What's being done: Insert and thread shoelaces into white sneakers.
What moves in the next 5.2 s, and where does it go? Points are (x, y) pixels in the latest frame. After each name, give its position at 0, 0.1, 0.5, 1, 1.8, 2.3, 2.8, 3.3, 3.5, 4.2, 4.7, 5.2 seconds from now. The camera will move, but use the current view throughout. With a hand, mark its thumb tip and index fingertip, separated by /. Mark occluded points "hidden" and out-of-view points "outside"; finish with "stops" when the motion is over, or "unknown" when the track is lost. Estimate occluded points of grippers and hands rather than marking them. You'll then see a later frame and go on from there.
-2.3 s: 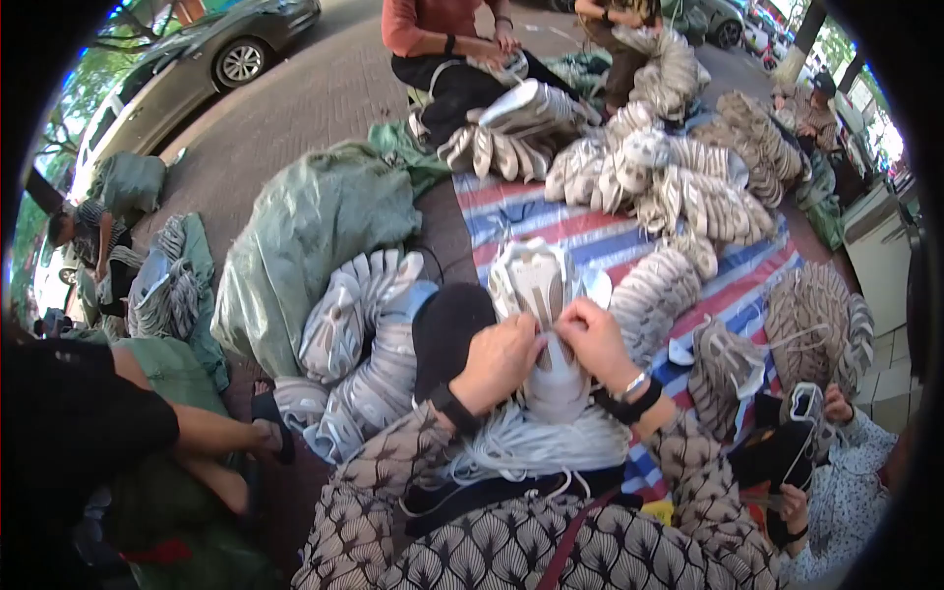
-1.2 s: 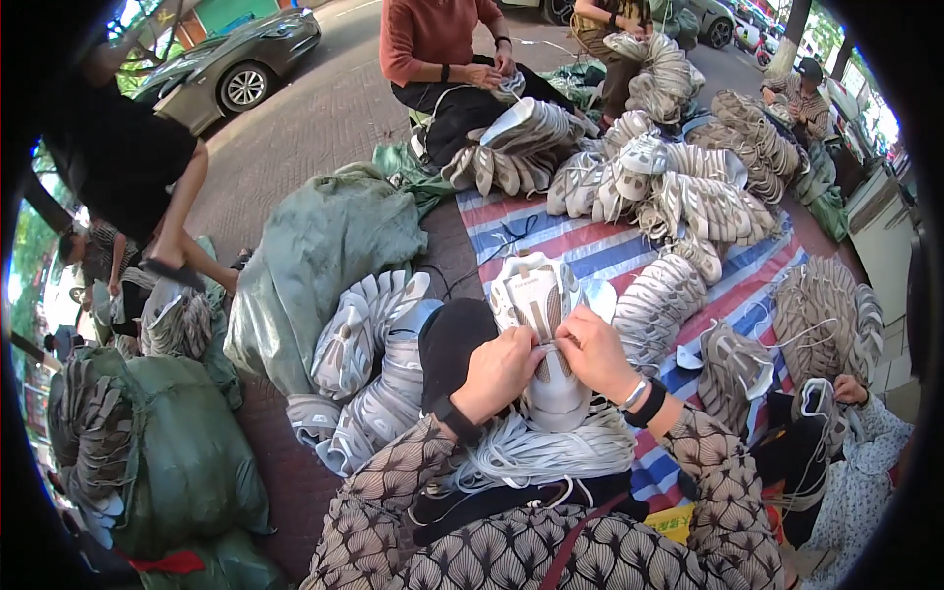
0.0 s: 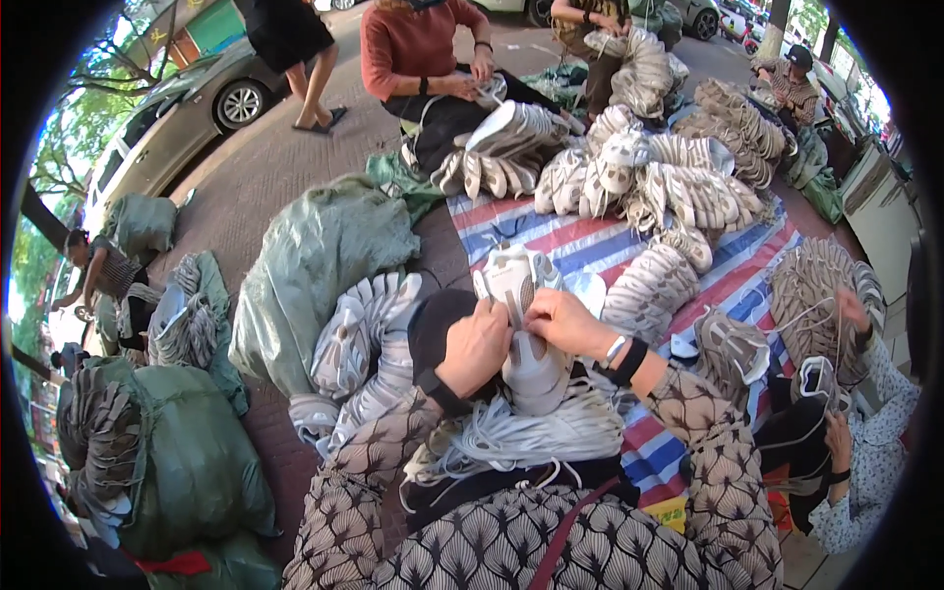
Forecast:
white and beige sneaker upper: (528, 327) (524, 325) (526, 326) (524, 329) (533, 327) (504, 318) (470, 325) (527, 319) (526, 324) (524, 326) (536, 322) (522, 333)
white flat shoelace: (521, 327) (518, 322) (521, 321) (523, 323) (522, 323) (500, 317) (467, 326) (527, 321) (526, 325) (527, 328) (529, 322) (505, 336)
left hand: (510, 332)/(498, 324) (502, 328)/(498, 321) (510, 329)/(501, 323) (496, 323)/(495, 317) (314, 337)/(314, 337) (154, 488)/(159, 495) (190, 395)/(188, 385) (490, 336)/(484, 336) (499, 343)/(491, 346) (505, 343)/(495, 345) (491, 335)/(492, 319) (487, 351)/(489, 332)
right hand: (530, 328)/(531, 326) (528, 326)/(528, 324) (533, 321)/(534, 319) (533, 318)/(532, 315) (667, 250)/(659, 248) (849, 224)/(845, 219) (859, 207)/(851, 194) (595, 294)/(592, 297) (567, 306)/(566, 308) (554, 323)/(559, 330) (544, 315)/(538, 310) (537, 338)/(522, 315)

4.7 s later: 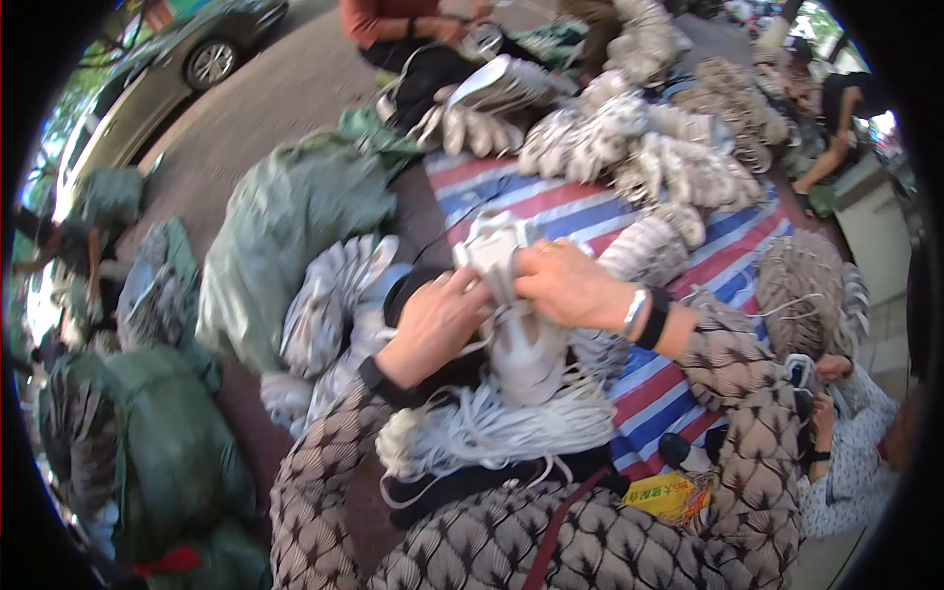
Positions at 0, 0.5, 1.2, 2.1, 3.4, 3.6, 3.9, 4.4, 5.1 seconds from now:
white and beige sneaker upper: (516, 307) (500, 317) (499, 316) (494, 318) (499, 299) (514, 304) (512, 311) (504, 324) (498, 309)
white flat shoelace: (509, 307) (481, 320) (481, 321) (475, 320) (482, 303) (498, 305) (500, 315) (490, 319) (493, 309)
left hand: (466, 321)/(468, 303) (461, 337)/(464, 316) (459, 332)/(457, 322) (464, 321)/(456, 326) (461, 285)/(459, 290) (464, 281)/(462, 287) (452, 259)/(447, 261) (463, 231)/(462, 229) (361, 6)/(387, 14)
right hand: (525, 300)/(519, 293) (515, 322)/(499, 296) (505, 329)/(495, 307) (502, 327)/(491, 306) (508, 285)/(510, 281) (522, 300)/(523, 300) (479, 175)/(482, 181) (467, 242)/(461, 249) (450, 54)/(441, 67)

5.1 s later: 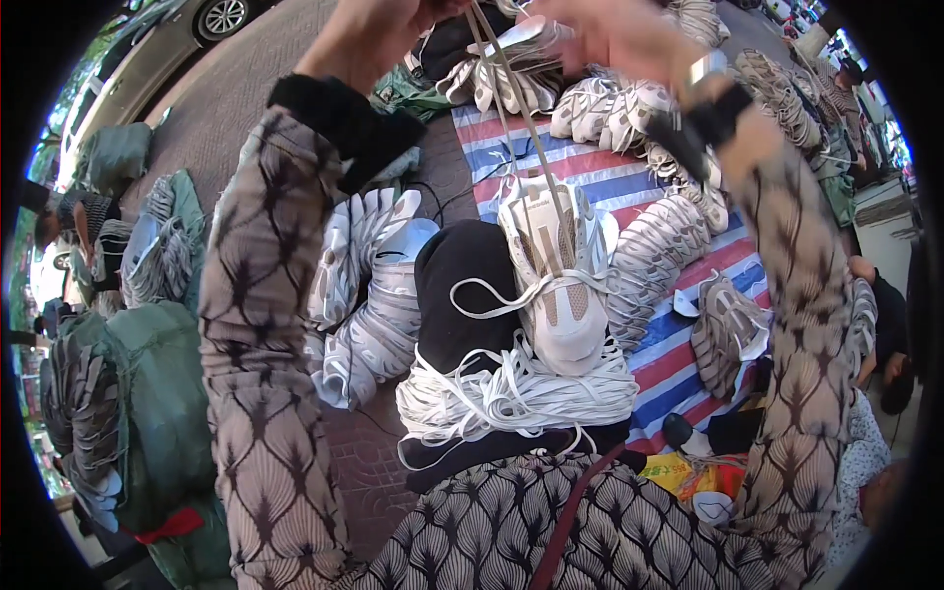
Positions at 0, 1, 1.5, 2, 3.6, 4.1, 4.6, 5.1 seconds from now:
white and beige sneaker upper: (558, 274) hidden hidden (565, 297) (564, 285) (564, 284) (569, 272) (566, 267)
white flat shoelace: (552, 274) hidden hidden (580, 208) (576, 245) (575, 226) (567, 255) (567, 245)
left hand: outside (368, 263)/(362, 249) (102, 495)/(88, 468) (538, 288)/(554, 260) (570, 284)/(561, 274) (568, 262)/(564, 252) (560, 366)/(583, 336) (574, 373)/(606, 335)

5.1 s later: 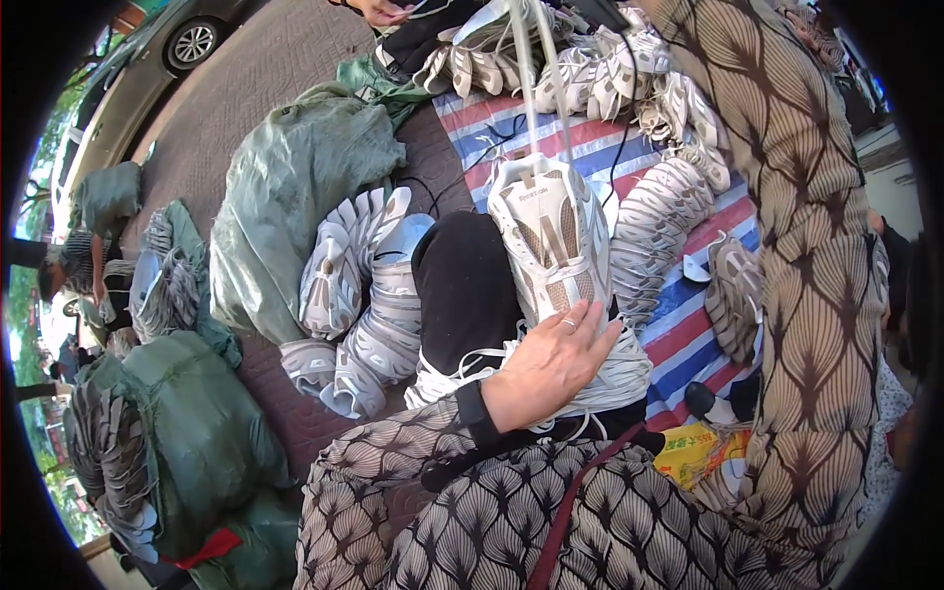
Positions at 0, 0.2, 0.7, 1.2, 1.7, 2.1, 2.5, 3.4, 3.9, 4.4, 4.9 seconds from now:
white flat shoelace: (555, 229) (552, 222) (541, 193) (529, 187) (529, 206) (532, 206) (535, 203) (544, 217) (545, 200) (541, 232) (551, 260)
left hand: (579, 359)/(608, 316) (543, 272)/(537, 227) (550, 252)/(545, 243) (576, 262)/(564, 253) (534, 267)/(530, 260) (542, 272)/(534, 265) (542, 271)/(532, 265) (578, 342)/(586, 309) (550, 200)/(560, 213) (520, 133)/(499, 135) (239, 294)/(236, 295)
right hand: outside outside outside outside outside outside outside outside outside (546, 224)/(542, 233) (833, 96)/(833, 88)

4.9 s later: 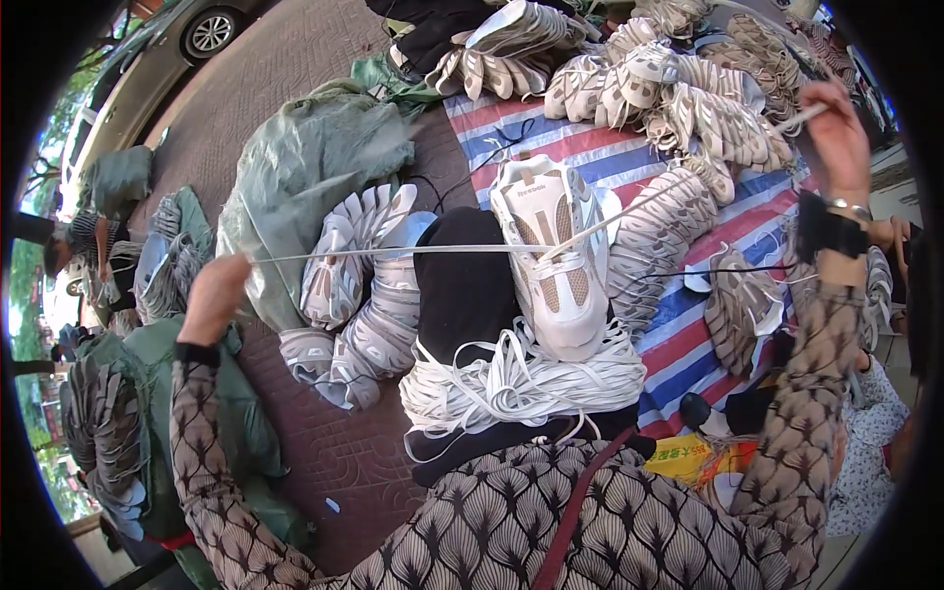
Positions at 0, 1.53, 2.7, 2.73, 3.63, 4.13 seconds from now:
left hand: (247, 272)/(245, 273) (517, 265)/(507, 269) (529, 268)/(518, 263) (528, 269)/(519, 262) (521, 263)/(527, 249) (530, 260)/(520, 255)
right hand: (846, 109)/(846, 100) (600, 242)/(610, 237) (598, 244)/(609, 242) (598, 244)/(610, 242) (591, 247)/(583, 234) (582, 246)/(588, 241)

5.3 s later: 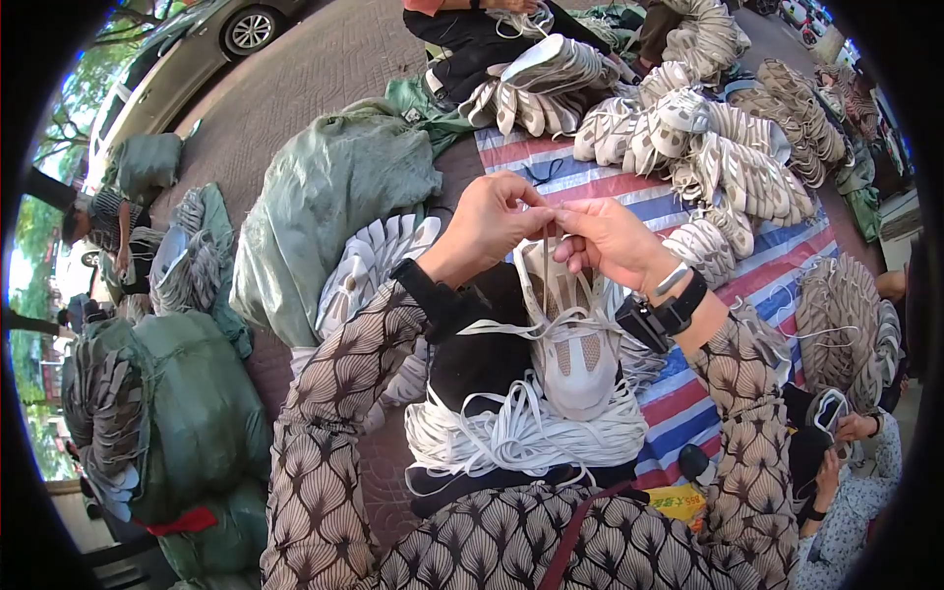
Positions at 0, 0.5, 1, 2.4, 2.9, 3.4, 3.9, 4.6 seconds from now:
white and beige sneaker upper: (569, 324) (558, 303) (567, 308) (575, 321) (575, 318) (578, 309) (575, 313) (572, 315)
white flat shoelace: (563, 313) (554, 297) (559, 298) (566, 252) (563, 248) (561, 222) (565, 278) (569, 296)
left hand: (551, 215)/(542, 218) (549, 133)/(567, 140) (489, 29)/(497, 35) (566, 343)/(572, 331) (574, 341)/(575, 332) (592, 354)/(596, 286) (568, 245)/(551, 218) (530, 220)/(494, 221)
right hand: (559, 210)/(541, 222) (518, 13)/(511, 26) (551, 109)/(543, 135) (607, 151)/(580, 166) (618, 150)/(589, 164) (562, 41)/(555, 70) (538, 42)/(532, 74) (603, 216)/(593, 248)

